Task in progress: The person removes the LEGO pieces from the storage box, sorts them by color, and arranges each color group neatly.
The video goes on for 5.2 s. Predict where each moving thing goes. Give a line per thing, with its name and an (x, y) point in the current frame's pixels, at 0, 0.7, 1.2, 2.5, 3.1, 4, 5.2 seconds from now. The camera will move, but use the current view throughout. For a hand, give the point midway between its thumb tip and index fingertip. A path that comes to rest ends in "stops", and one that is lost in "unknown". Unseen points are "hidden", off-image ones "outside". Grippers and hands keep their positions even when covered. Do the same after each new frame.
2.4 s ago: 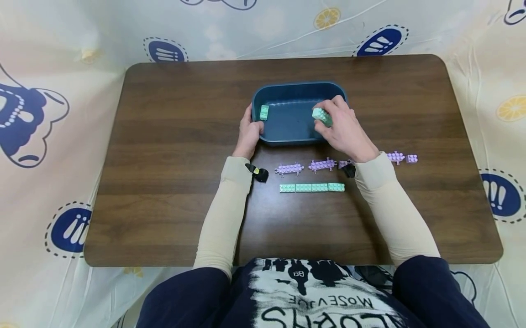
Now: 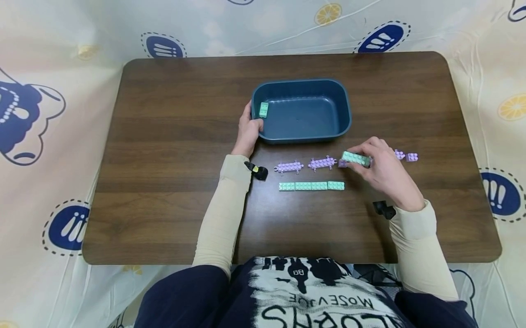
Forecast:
long mint green LEGO brick: (356, 159) (360, 174) (361, 183) stops
short mint green LEGO brick: (264, 109) (264, 109) (264, 109) (264, 109) (264, 109) (264, 111) (293, 101)
right hand: (343, 162) (348, 177) (350, 188) (317, 125) (261, 108) (257, 111) (282, 102)

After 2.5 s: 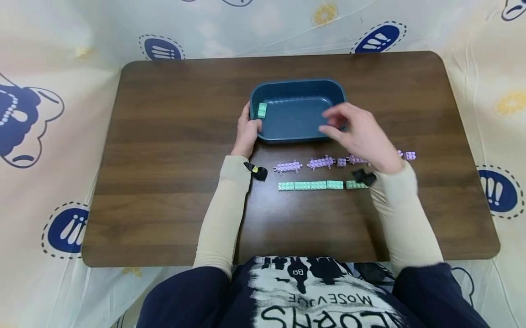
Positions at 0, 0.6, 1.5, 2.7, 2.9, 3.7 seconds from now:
short mint green LEGO brick: (262, 110) (262, 110) (262, 112) (290, 102) (304, 101) (353, 135)
right hand: (314, 125) (259, 109) (255, 112) (279, 103) (292, 101) (342, 132)

